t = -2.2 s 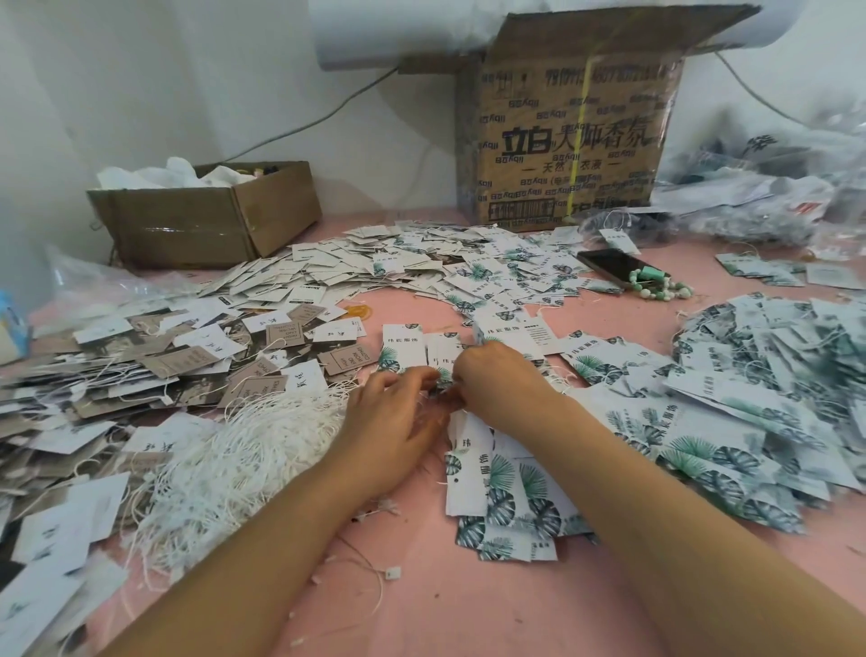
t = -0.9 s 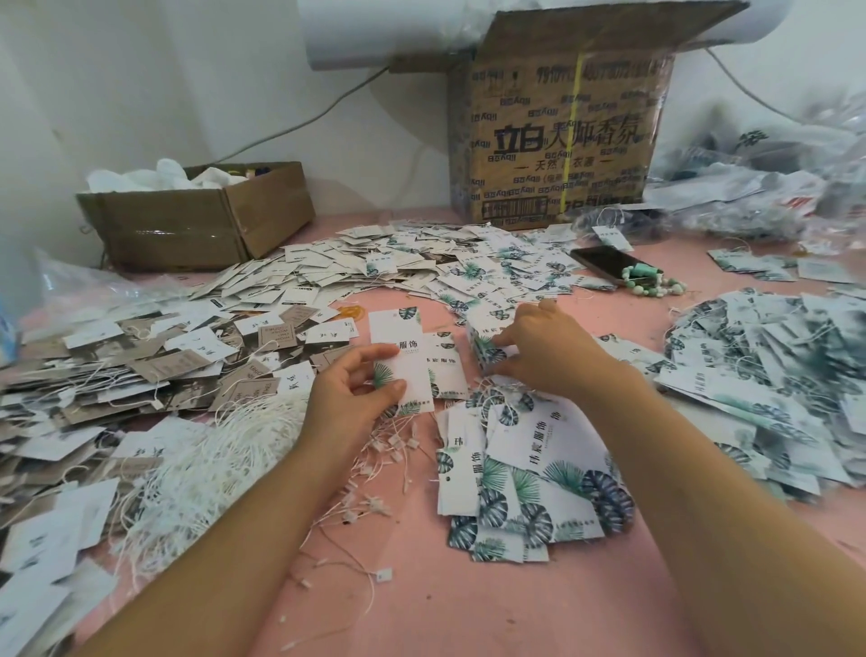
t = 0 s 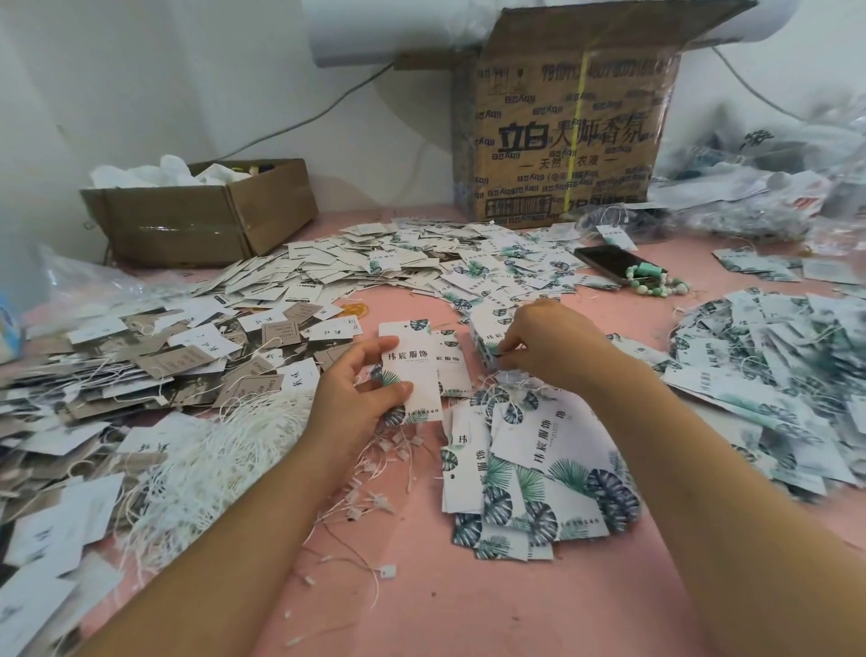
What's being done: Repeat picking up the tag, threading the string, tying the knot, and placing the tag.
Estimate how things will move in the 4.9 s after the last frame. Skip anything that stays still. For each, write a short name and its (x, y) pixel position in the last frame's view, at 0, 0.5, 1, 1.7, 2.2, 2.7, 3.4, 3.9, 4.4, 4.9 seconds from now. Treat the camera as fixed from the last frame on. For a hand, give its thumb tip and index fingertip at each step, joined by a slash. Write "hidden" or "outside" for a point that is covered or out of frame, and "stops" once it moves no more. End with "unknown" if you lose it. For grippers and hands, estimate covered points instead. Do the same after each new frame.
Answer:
white leaf-print hang tag: (410, 371) (410, 373) (406, 385) (410, 377) (417, 376) (426, 378) (422, 375) (413, 386) (419, 390) (405, 376)
white tag string: hidden hidden (422, 319) (417, 337) (428, 323) hidden hidden hidden hidden (378, 332)
left hand: (413, 387)/(402, 340) (410, 380)/(404, 343) (407, 379)/(369, 325) (404, 371)/(389, 334) (415, 380)/(392, 315) (423, 382)/(398, 322) (419, 373)/(398, 309) (396, 335)/(396, 320) (402, 329)/(396, 318) (356, 326)/(375, 325)
right hand: (491, 357)/(494, 348) (504, 372)/(496, 347) (431, 328)/(436, 318) (423, 333)/(412, 325) (423, 312)/(431, 320) (434, 311)/(432, 313) (418, 310)/(424, 313) (400, 315)/(407, 315) (393, 312)/(395, 314) (393, 326)/(395, 328)

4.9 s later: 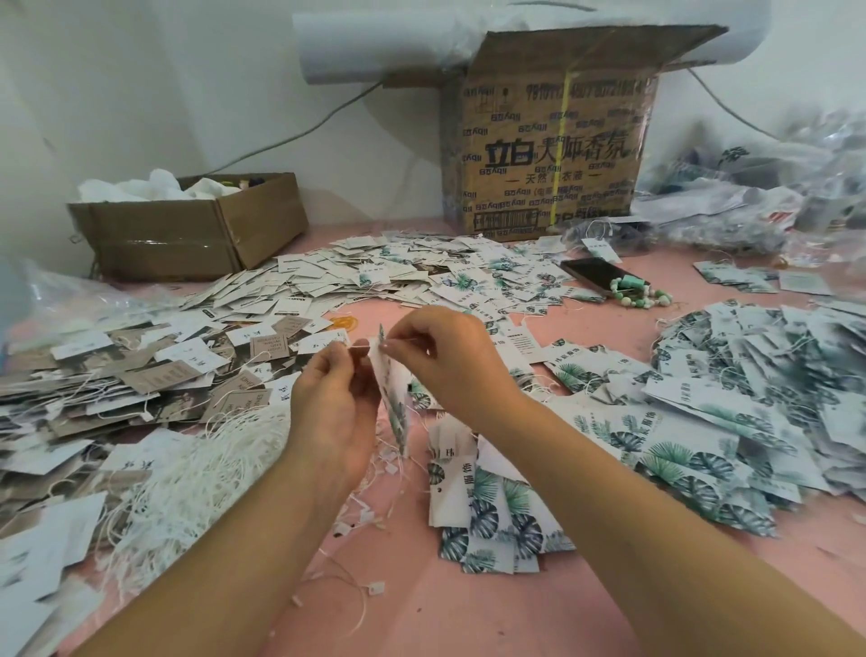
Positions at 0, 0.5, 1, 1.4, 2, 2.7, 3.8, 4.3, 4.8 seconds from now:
white leaf-print hang tag: (392, 390) (371, 390) (378, 391) (397, 395) (393, 403) (392, 406) (391, 391) (376, 377) (371, 372)
white tag string: (365, 347) (383, 337) (389, 310) (392, 333) (393, 330) (390, 328) (422, 286) hidden hidden
left hand: (344, 340)/(362, 340) (311, 335)/(319, 331) (340, 321)/(341, 312) (384, 328)/(392, 329) (391, 331)/(403, 332) (390, 325)/(396, 328) (384, 350)/(373, 322) (355, 336)/(329, 316) (348, 327)/(321, 313)
right hand: (380, 341)/(382, 343) (444, 323)/(445, 331) (434, 303)/(431, 297) (404, 332)/(397, 322) (394, 325)/(386, 317) (391, 327)/(384, 320) (433, 278)/(426, 271) (422, 360)/(409, 360) (399, 374)/(402, 395)

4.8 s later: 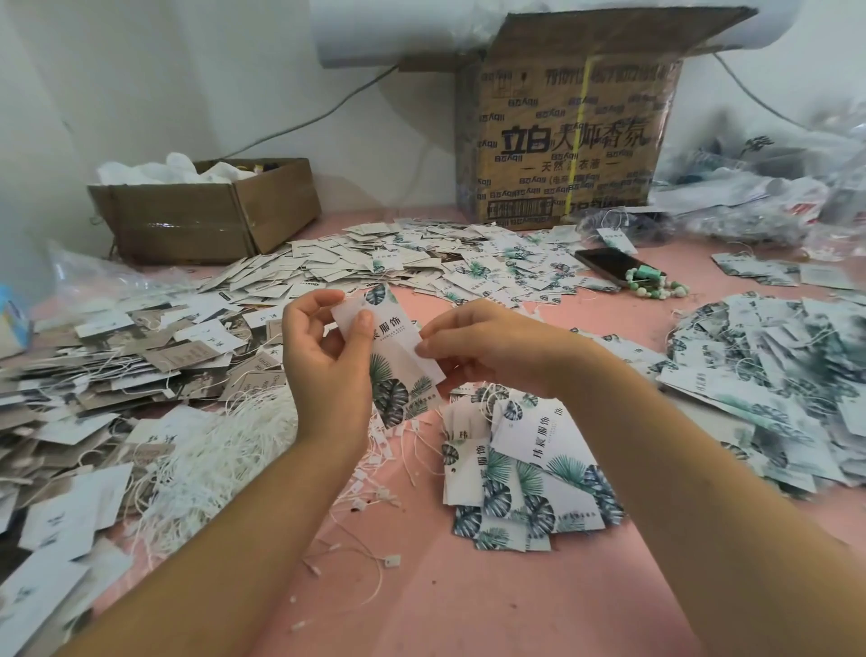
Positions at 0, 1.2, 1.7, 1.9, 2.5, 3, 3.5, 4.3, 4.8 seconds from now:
white leaf-print hang tag: (391, 352) (471, 445) stops
white tag string: hidden hidden hidden hidden (416, 408) (409, 398) (411, 383) (412, 337) (426, 315)
left hand: (366, 309)/(340, 294) (420, 420)/(417, 417) (438, 353)/(435, 347) (455, 355)/(445, 331) (412, 415)/(422, 406) (402, 445)/(410, 443) (401, 402)/(402, 411) (402, 357)/(406, 357) (390, 358)/(396, 366)
right hand: (416, 356)/(418, 377) (509, 373)/(534, 386) (420, 377)/(438, 381) (429, 348)/(440, 369) (423, 397)/(455, 413) (406, 386)/(440, 404) (412, 370)/(428, 388) (424, 320)/(423, 327) (436, 297)/(427, 299)

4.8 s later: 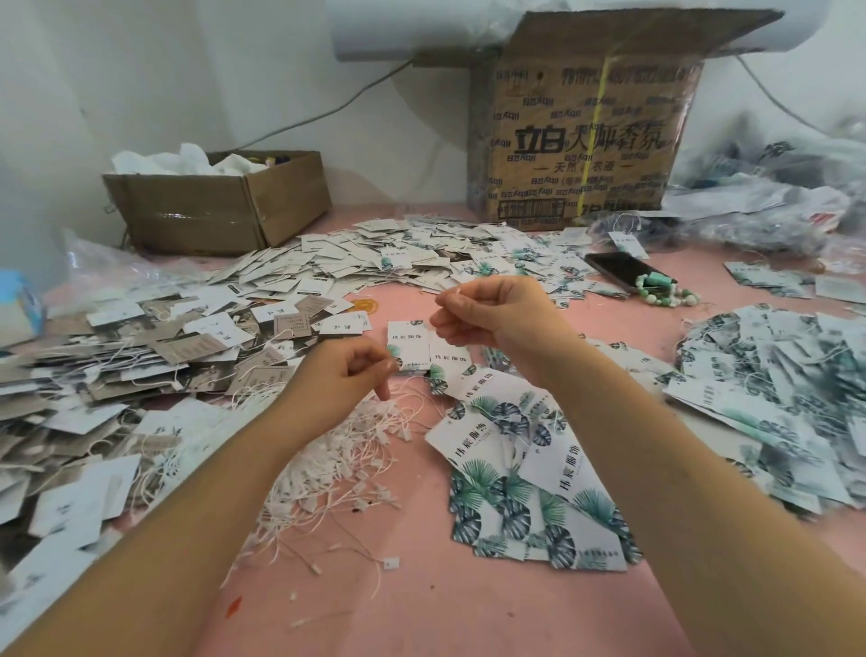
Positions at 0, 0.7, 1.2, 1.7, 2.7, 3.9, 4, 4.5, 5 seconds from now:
white leaf-print hang tag: (451, 366) (451, 366) (439, 363) (438, 349) (407, 358) (392, 345) (390, 346) (409, 371) (415, 380)
left hand: (396, 360)/(401, 368) (414, 388)/(431, 367) (419, 404)/(434, 398) (412, 379)/(420, 367) (397, 378)/(405, 355) (371, 331)/(393, 344) (382, 340)/(391, 350) (394, 347)/(404, 357) (404, 345)/(420, 351)
right hand: (443, 301)/(434, 302) (452, 360)/(448, 348) (432, 414)/(447, 362) (435, 355)/(447, 367) (524, 368)/(516, 352) (406, 373)/(416, 374) (402, 391)/(413, 385) (445, 327)/(446, 316) (438, 327)/(432, 329)

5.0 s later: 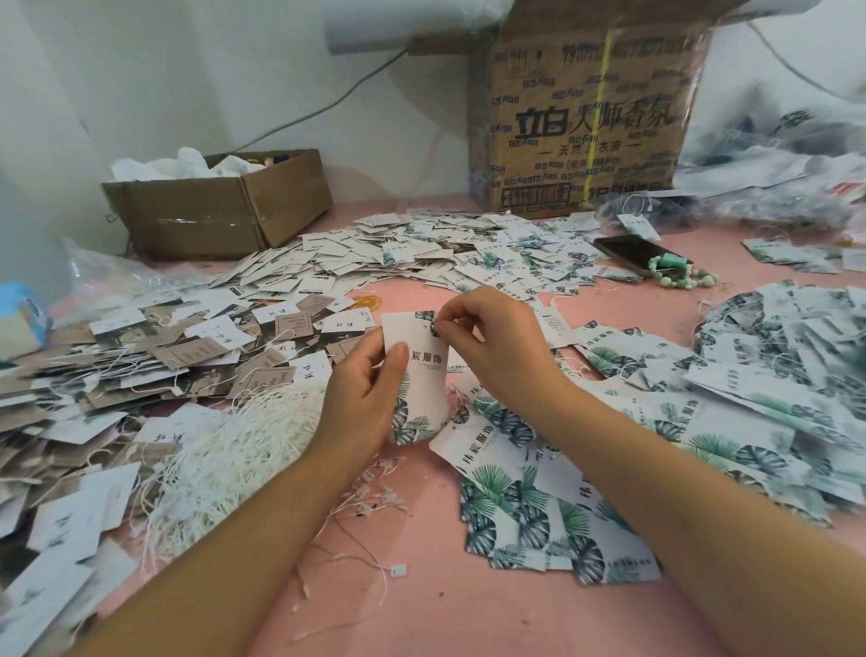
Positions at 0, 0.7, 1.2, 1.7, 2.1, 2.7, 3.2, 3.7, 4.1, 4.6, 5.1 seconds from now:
white leaf-print hang tag: (417, 375) (424, 381) (425, 392) (427, 404) (380, 363) (375, 371) (401, 373) (411, 392) (409, 400) stops
white tag string: (436, 325) hidden hidden hidden (338, 328) (386, 313) (416, 296) (427, 313) (417, 312) stops
left hand: (405, 339)/(421, 345) (408, 340)/(422, 367) (394, 343)/(426, 337) (402, 348)/(408, 343) (317, 315)/(332, 322) (326, 300)/(329, 299) (393, 316)/(390, 287) (409, 327)/(413, 311) (412, 315)/(420, 313) (410, 314)/(412, 318) (407, 313)/(414, 318)
right hand: (440, 319)/(434, 322) (431, 320)/(431, 322) (419, 325)/(419, 326) (411, 336)/(411, 333) (426, 321)/(426, 334) (473, 312)/(458, 304) (455, 290)/(448, 270) (436, 292)/(421, 284) (422, 300)/(410, 299) (428, 296)/(415, 300) (415, 313)/(413, 296)

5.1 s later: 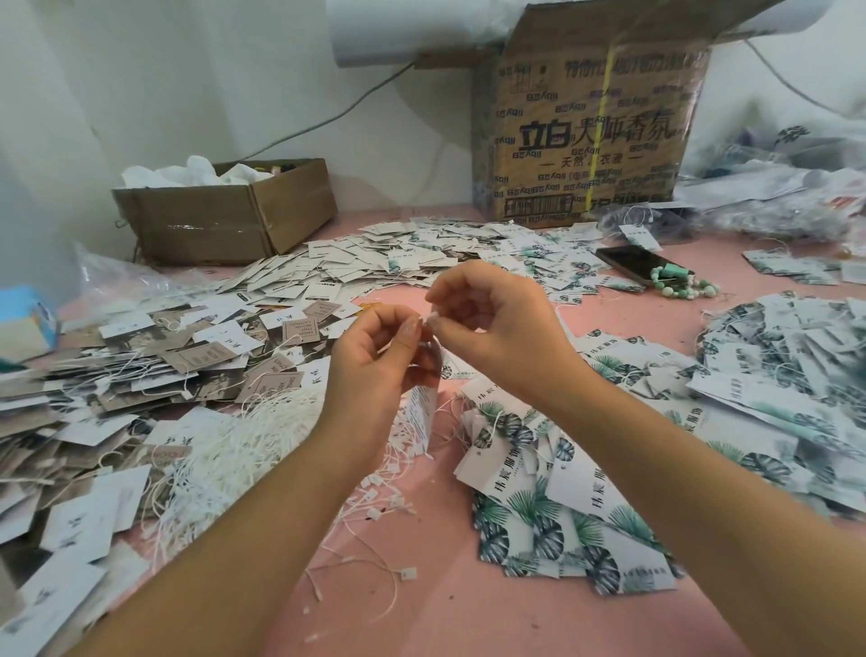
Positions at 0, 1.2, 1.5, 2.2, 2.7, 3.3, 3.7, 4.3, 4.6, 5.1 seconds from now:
white leaf-print hang tag: (422, 410) (426, 418) (428, 406) (425, 372) (395, 352) (473, 379) (525, 438) stops
white tag string: (426, 321) (421, 324) (420, 323) (439, 280) hidden hidden hidden hidden hidden hidden
white tag string: hidden hidden hidden hidden hidden hidden hidden (412, 428) (427, 419) (420, 379)
left hand: (417, 320)/(425, 324) (425, 327)/(422, 329) (423, 322)/(409, 309) (441, 346)/(441, 317) (376, 300)/(381, 297) (446, 407)/(430, 387) (416, 456)/(387, 449) (393, 434)/(398, 444) (405, 408)/(411, 419) (427, 363)/(429, 361)
right hand: (426, 319)/(424, 303) (422, 327)/(415, 314) (418, 324)/(419, 324) (455, 261)/(453, 265) (423, 355)/(414, 357) (491, 342)/(469, 359) (523, 369)/(535, 386) (489, 367)/(504, 380) (459, 375)/(448, 386) (411, 385)/(421, 392)

